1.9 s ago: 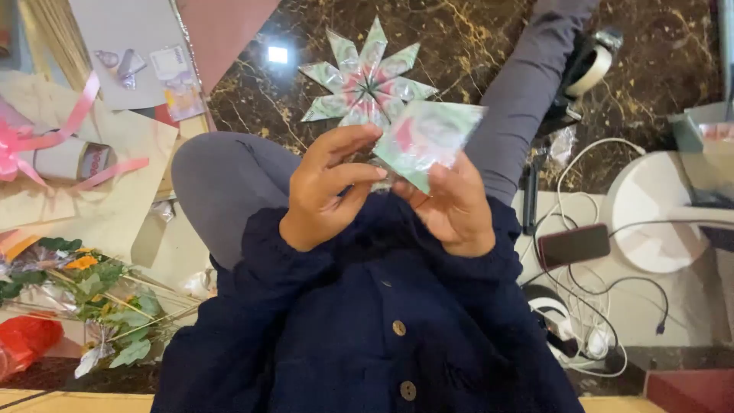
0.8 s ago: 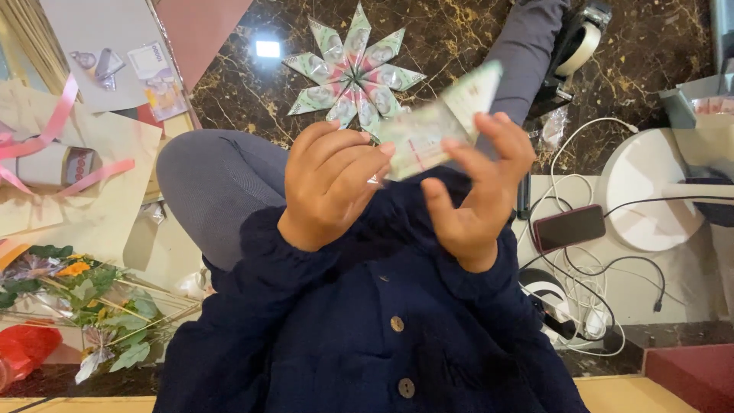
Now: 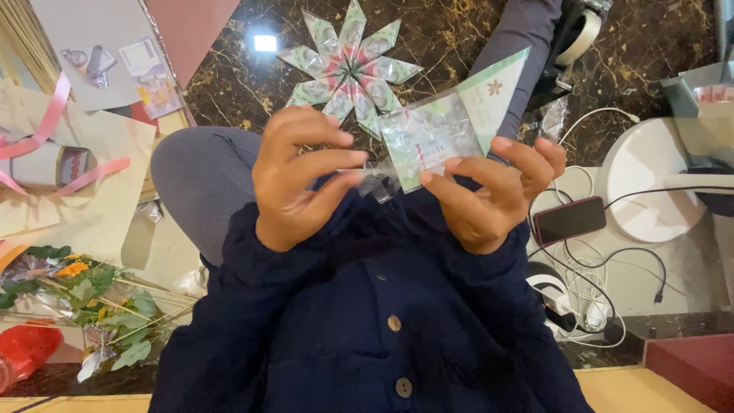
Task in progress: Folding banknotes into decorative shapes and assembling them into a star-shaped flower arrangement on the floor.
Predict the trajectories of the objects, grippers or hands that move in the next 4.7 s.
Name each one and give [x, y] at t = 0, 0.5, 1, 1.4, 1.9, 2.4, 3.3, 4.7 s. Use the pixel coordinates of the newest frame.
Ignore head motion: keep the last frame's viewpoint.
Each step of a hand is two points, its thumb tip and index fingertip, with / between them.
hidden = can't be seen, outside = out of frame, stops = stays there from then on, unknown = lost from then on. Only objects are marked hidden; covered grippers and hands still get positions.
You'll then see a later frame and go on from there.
folded green banknote in clear sleeve: [447, 128] [441, 129] [437, 125] [436, 125] [429, 122] [442, 121] [421, 160] [394, 157]
clear tape strip: [376, 181] [387, 201] [390, 207] [386, 197] [388, 192] [379, 171] [364, 137] hidden
left hand: [368, 174]/[361, 158] [389, 185]/[402, 175] [391, 179]/[393, 181] [383, 188]/[385, 159] [400, 188]/[388, 182] [389, 192]/[378, 183] [320, 127]/[320, 135] [369, 145]/[369, 132]
right hand: [424, 166]/[420, 174] [417, 177]/[419, 186] [421, 167]/[424, 180] [416, 163]/[421, 177] [420, 163]/[417, 182] [417, 165]/[428, 173] [430, 144]/[435, 135] [409, 150]/[404, 116]

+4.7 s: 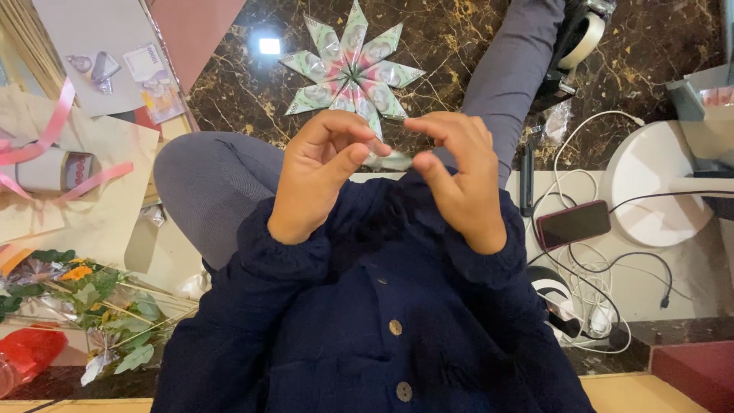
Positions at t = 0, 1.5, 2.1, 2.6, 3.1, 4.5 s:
folded green banknote in clear sleeve: [396, 161] [392, 180] [411, 157] [426, 151] [463, 103] [75, 61]
left hand: [370, 148]/[370, 135] [282, 120]/[306, 95] [398, 162]/[389, 110] [412, 149]/[405, 148] [364, 156]/[359, 162] [347, 156]/[340, 109]
right hand: [410, 154]/[406, 119] [380, 170]/[387, 142] [409, 156]/[412, 142] [432, 138]/[431, 141] [507, 71]/[491, 80] [365, 132]/[372, 113]

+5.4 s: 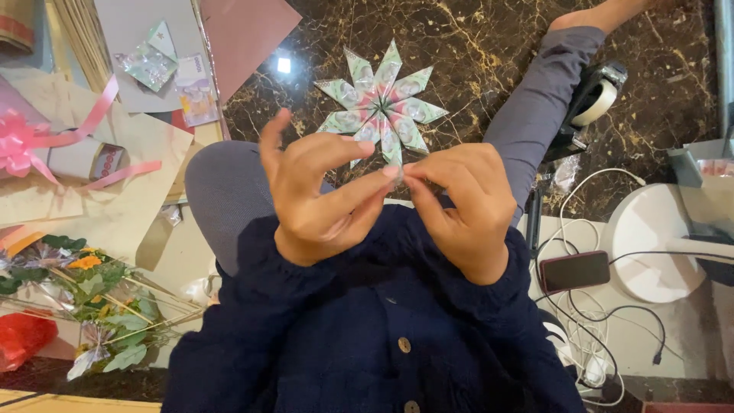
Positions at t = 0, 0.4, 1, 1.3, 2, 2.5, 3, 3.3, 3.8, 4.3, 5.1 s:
clear tape strip: [400, 178] [393, 178] [401, 144] [411, 160] [428, 162] [437, 178] [433, 196] [430, 183] [433, 166] [425, 162] [420, 188]
left hand: [391, 172]/[394, 165] [387, 173]/[399, 186] [361, 150]/[384, 120] [373, 167]/[397, 132] [395, 174]/[400, 125] [433, 155]/[430, 160] [414, 192]/[416, 186] [393, 169]/[396, 155] [410, 171]/[403, 154] [418, 177]/[417, 153] [415, 179]/[418, 169]
right hand: [406, 175]/[413, 171] [404, 181]/[410, 174] [405, 170]/[426, 158] [424, 158]/[428, 140] [449, 151]/[447, 150] [438, 182]/[447, 178] [447, 196]/[465, 189] [443, 185]/[461, 188] [496, 172]/[502, 140] [426, 161]/[442, 147] [435, 172]/[433, 169]

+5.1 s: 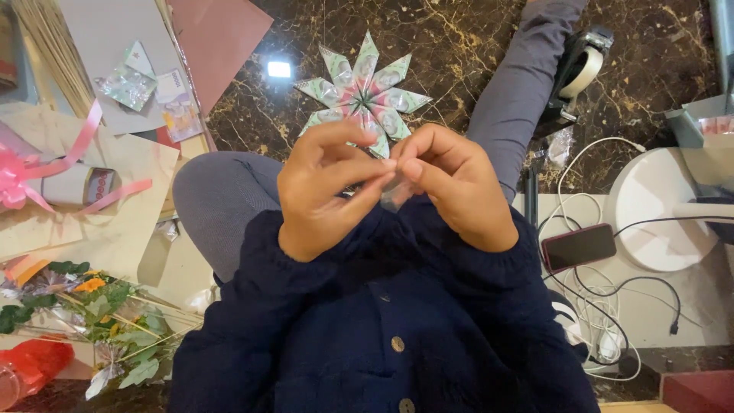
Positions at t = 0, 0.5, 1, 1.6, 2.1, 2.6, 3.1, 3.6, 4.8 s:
clear tape strip: [393, 184] [394, 180] [378, 169] [387, 200] [386, 168] [365, 162] [361, 150] [363, 145] [355, 121]
left hand: [389, 175]/[388, 165] [383, 177]/[381, 169] [370, 149]/[369, 160] [333, 120]/[343, 118] [382, 179]/[317, 123] [357, 167]/[312, 127] [350, 154]/[330, 107] [353, 151]/[324, 114] [348, 130]/[318, 92]
right hand: [407, 166]/[406, 163] [402, 168]/[404, 162] [386, 172]/[378, 172] [418, 197]/[393, 197] [391, 171]/[399, 161] [374, 173]/[385, 146] [367, 157]/[373, 141] [374, 147]/[375, 143] [364, 117]/[365, 107]

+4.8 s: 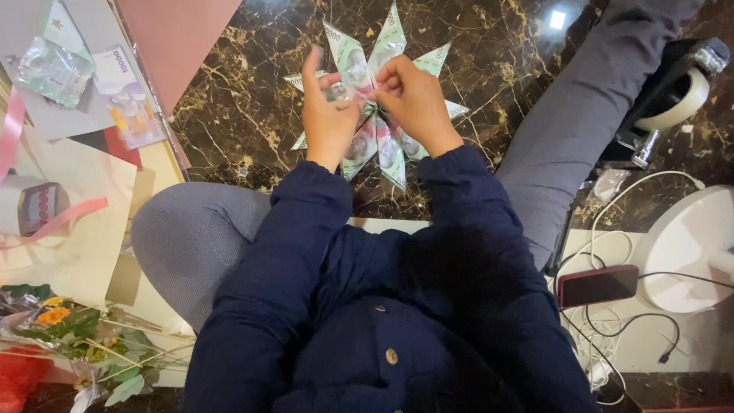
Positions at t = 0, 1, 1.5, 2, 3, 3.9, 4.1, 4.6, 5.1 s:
left hand: [355, 106]/[313, 49] [352, 111]/[326, 61] [354, 114]/[326, 64] [354, 112]/[328, 66] [343, 123]/[326, 62] [358, 118]/[345, 49] [359, 117]/[345, 48] [359, 116]/[348, 50] [369, 104]/[361, 55]
right hand: [380, 96]/[383, 83] [375, 100]/[378, 82] [368, 93]/[371, 74] [367, 94]/[370, 79] [375, 98]/[374, 85] [400, 103]/[384, 80] [401, 104]/[384, 79] [398, 99]/[386, 78] [424, 68]/[416, 53]

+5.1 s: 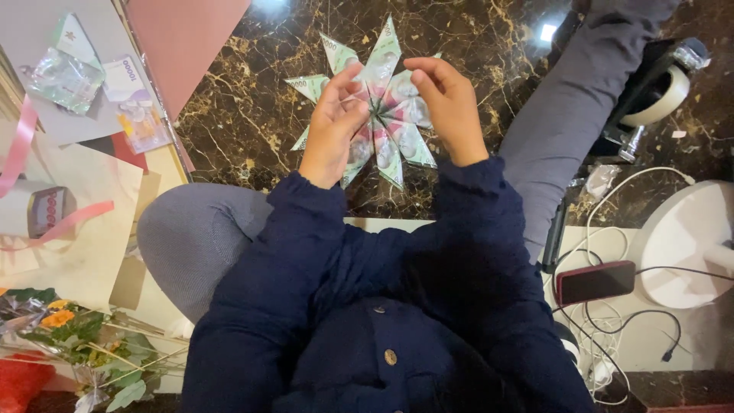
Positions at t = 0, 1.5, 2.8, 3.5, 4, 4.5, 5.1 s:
small clear tape piece: hidden [430, 338] [429, 316] [426, 304] [429, 310] [480, 330] [494, 303]
left hand: [365, 114]/[357, 70] [432, 357]/[430, 388] [419, 329]/[384, 295] [415, 328]/[383, 293] [417, 313]/[378, 256] [420, 322]/[394, 265] [421, 333]/[428, 328]
right hand: [415, 79]/[408, 66] [444, 311]/[442, 313] [441, 315]/[472, 261] [442, 296]/[470, 256] [436, 307]/[472, 301] [526, 316]/[519, 313] [419, 364]/[445, 317]

